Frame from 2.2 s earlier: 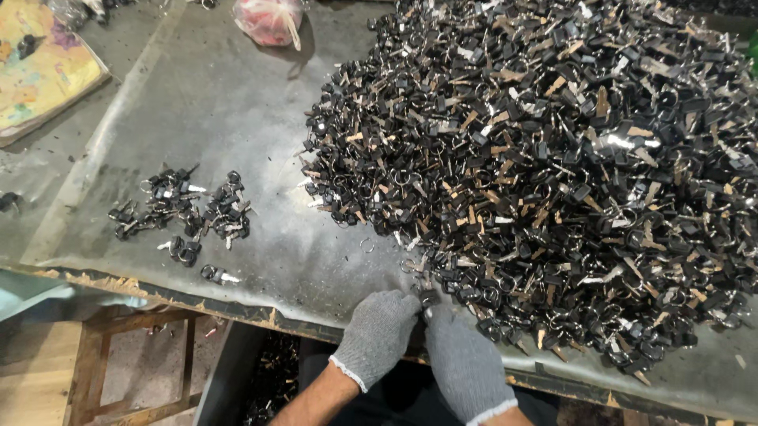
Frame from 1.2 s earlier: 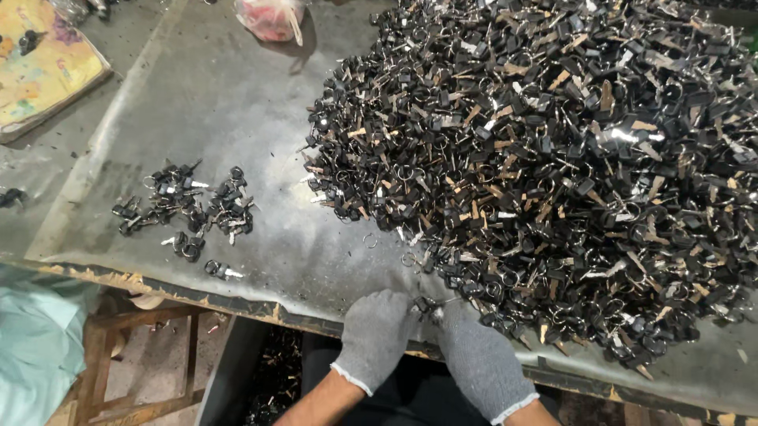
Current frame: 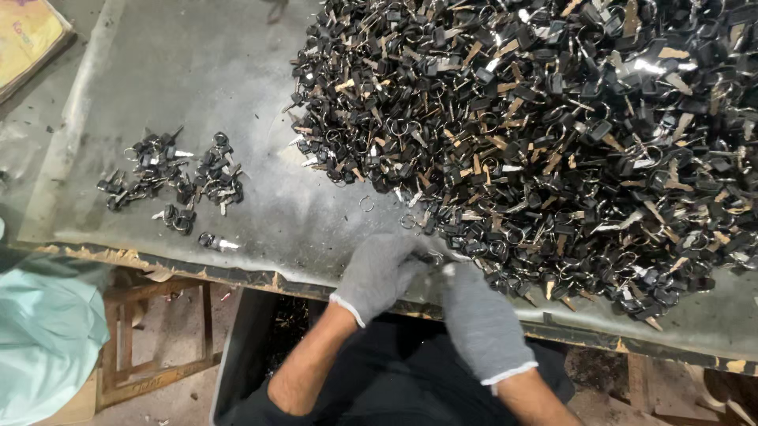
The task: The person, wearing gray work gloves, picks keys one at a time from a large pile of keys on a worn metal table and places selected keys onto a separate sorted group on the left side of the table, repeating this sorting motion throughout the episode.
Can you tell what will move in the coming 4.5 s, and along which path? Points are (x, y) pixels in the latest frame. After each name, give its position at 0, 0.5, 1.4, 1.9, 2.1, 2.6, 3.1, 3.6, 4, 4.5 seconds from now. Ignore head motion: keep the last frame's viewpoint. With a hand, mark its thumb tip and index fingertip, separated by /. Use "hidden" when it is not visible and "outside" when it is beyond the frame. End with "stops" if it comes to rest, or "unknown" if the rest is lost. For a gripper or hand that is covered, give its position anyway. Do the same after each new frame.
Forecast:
black-headed keys on a ring: (431, 257) (422, 247) (425, 243) (425, 240) (423, 246) (394, 258) (210, 211) stops
black-headed keys on a ring: hidden hidden hidden hidden hidden hidden hidden (416, 242) (423, 248) (425, 257)
small trimming knife with wrapped handle: (448, 271) (430, 264) (427, 265) (426, 266) (430, 265) (433, 270) (429, 268) (425, 265) (424, 274) (423, 285)
left hand: (426, 265)/(430, 254) (412, 269)/(409, 262) (410, 268)/(413, 255) (410, 263)/(421, 251) (408, 268)/(407, 261) (399, 267)/(388, 267) (443, 261)/(422, 255) (415, 268)/(412, 260) (412, 268)/(410, 262) (426, 247)/(446, 220)
right hand: (447, 296)/(453, 281) (438, 283)/(445, 244) (435, 266)/(439, 224) (425, 279)/(438, 241) (434, 281)/(447, 237) (427, 288)/(429, 240) (444, 304)/(454, 291) (430, 281)/(439, 243) (435, 270)/(444, 267) (424, 300)/(439, 282)

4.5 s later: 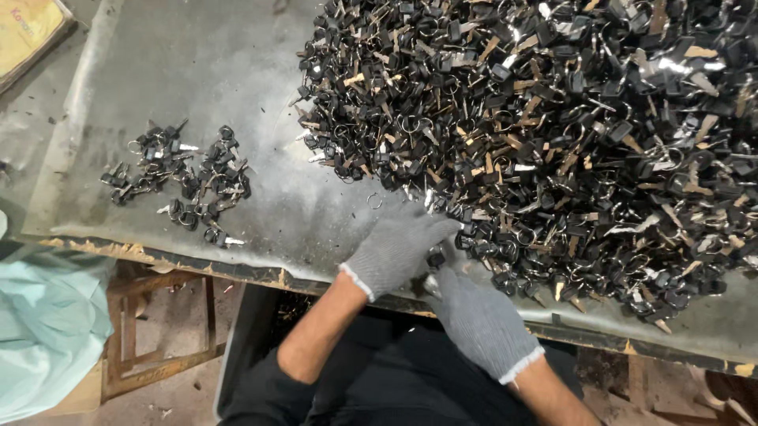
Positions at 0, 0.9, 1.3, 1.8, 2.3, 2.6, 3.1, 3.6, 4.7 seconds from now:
black-headed keys on a ring: (435, 257) (436, 241) (443, 243) (436, 239) (427, 234) (429, 236) (422, 233) (427, 256) (436, 249)
small trimming knife with wrapped handle: (430, 284) hidden hidden hidden hidden hidden (430, 259) (436, 272) (439, 266)
left hand: (436, 246)/(456, 219) (419, 253)/(429, 236) (419, 254)/(426, 231) (414, 262)/(415, 254) (414, 266)/(417, 260) (418, 266)/(420, 256) (413, 260)/(419, 240) (417, 270)/(411, 264) (418, 273)/(411, 273)
right hand: (431, 298)/(446, 281) (450, 269)/(450, 246) (432, 270)/(442, 251) (440, 264)/(455, 265) (449, 272)/(453, 255) (442, 273)/(452, 241) (424, 275)/(431, 254) (447, 286)/(451, 276) (442, 277)/(457, 255)

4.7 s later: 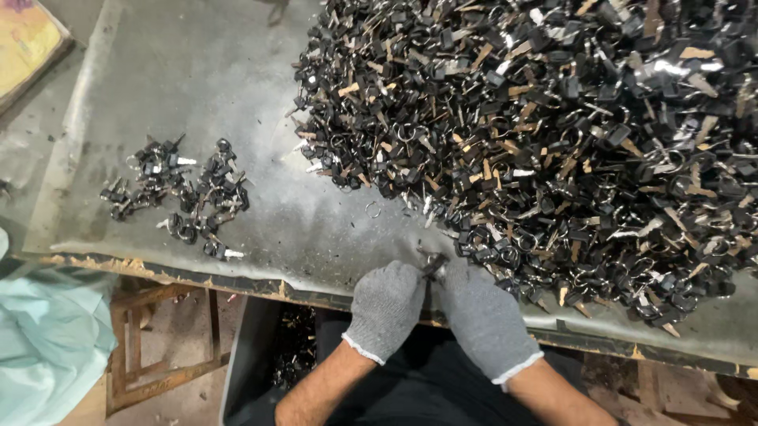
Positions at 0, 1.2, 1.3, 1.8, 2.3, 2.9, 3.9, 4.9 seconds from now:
black-headed keys on a ring: (432, 264) (426, 259) (429, 257) (258, 219) stops
black-headed keys on a ring: hidden hidden hidden hidden (429, 278) (442, 281) (429, 256) (433, 249)
small trimming knife with wrapped handle: (441, 273) (440, 270) (438, 270) (448, 284) (460, 299) (481, 291) (435, 267) hidden
left hand: (420, 280)/(413, 281) (413, 277)/(412, 267) (416, 272)/(415, 261) (451, 234)/(434, 212) (441, 280)/(438, 269) (431, 297)/(438, 286) (420, 270)/(421, 258) (417, 265)/(421, 258)
right hand: (444, 285)/(459, 261) (436, 289)/(442, 256) (439, 282)/(455, 269) (436, 290)/(446, 270) (439, 304)/(457, 275) (459, 297)/(469, 280) (436, 282)/(450, 273) (452, 278)/(454, 263)

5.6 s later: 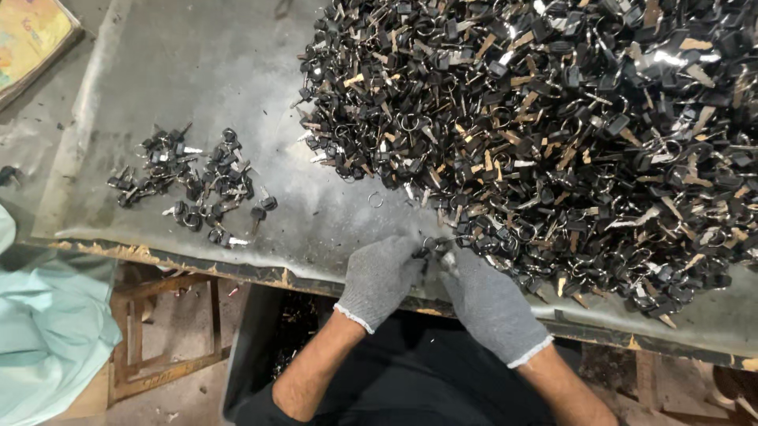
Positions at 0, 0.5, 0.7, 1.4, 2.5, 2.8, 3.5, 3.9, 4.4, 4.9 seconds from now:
small trimming knife with wrapped handle: (449, 262) (441, 258) (435, 256) hidden (437, 259) (447, 269) (447, 269) (453, 265) (460, 260) (444, 245)
left hand: (417, 260)/(417, 248) (414, 264)/(414, 254) (418, 264)/(415, 259) (419, 261)/(429, 246) (416, 265)/(420, 246) (420, 270)/(411, 263) (417, 273)/(408, 272) (413, 270)/(412, 268) (414, 265)/(409, 265) (411, 273)/(405, 274)
right hand: (446, 278)/(454, 267) (440, 273)/(452, 261) (437, 270)/(452, 254) (443, 272)/(453, 268) (434, 278)/(442, 243) (452, 291)/(459, 261) (436, 290)/(444, 259) (451, 287)/(454, 272) (438, 275)/(461, 247) (431, 253)/(451, 233)

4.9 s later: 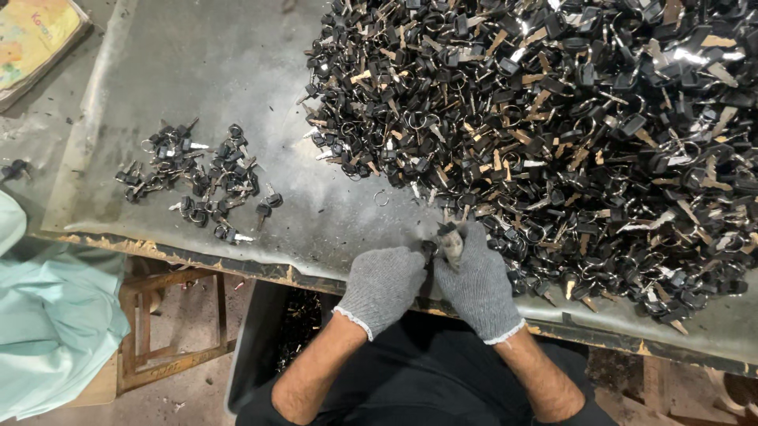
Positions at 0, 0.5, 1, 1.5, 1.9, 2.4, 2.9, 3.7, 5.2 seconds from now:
black-headed keys on a ring: (428, 250) (431, 254) (422, 252) (436, 261) (426, 245) (430, 244) (437, 245) (440, 260) (272, 199)
small trimming knife with wrapped handle: (451, 245) (464, 275) (463, 272) (460, 257) (458, 245) hidden hidden hidden (437, 287)
left hand: (417, 272)/(411, 273) (415, 269)/(397, 255) (425, 263)/(423, 239) (425, 266)/(433, 254) (423, 268)/(416, 224) (419, 262)/(419, 257) (418, 265)/(423, 244) (428, 276)/(423, 271) (460, 253)/(455, 230)
right hand: (438, 253)/(459, 232) (450, 296)/(462, 266) (461, 291)/(473, 268) (454, 285)/(457, 255) (449, 259)/(470, 248) (447, 270)/(459, 261) (446, 282)/(456, 244) (452, 287)/(459, 277) (443, 305)/(449, 285)

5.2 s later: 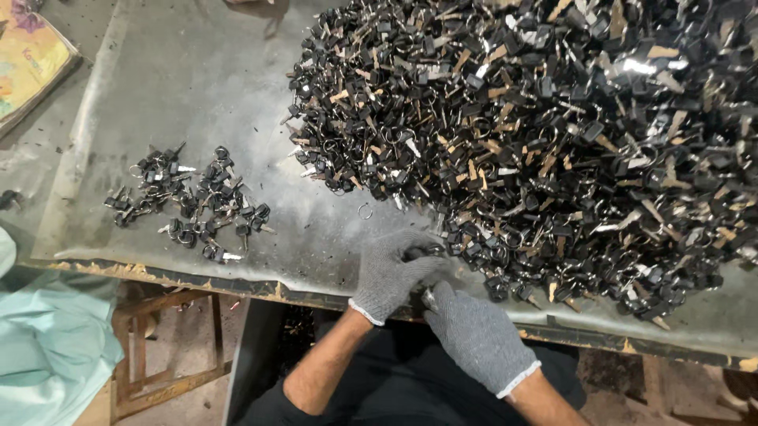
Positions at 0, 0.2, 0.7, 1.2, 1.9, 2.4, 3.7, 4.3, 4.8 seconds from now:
black-headed keys on a ring: (424, 251) (453, 281) (431, 253) (431, 251) (427, 244) (432, 250) (428, 270) stops
small trimming knife with wrapped handle: (426, 297) (424, 324) (435, 273) (442, 272) (441, 268) (441, 265) (444, 280) (434, 275) hidden
left hand: (445, 262)/(439, 239) (455, 293)/(464, 277) (414, 274)/(410, 256) (417, 273)/(415, 264) (403, 260)/(420, 225) (411, 274)/(411, 261) (414, 283)/(405, 280) (414, 284)/(409, 289) (411, 286)/(405, 286)
right hand: (433, 314)/(439, 294) (426, 341)/(438, 332) (431, 288)/(442, 273) (441, 295)/(449, 251) (448, 267)/(446, 255) (437, 283)/(448, 247) (451, 303)/(457, 262) (443, 285)/(451, 278) (447, 294)/(449, 282)

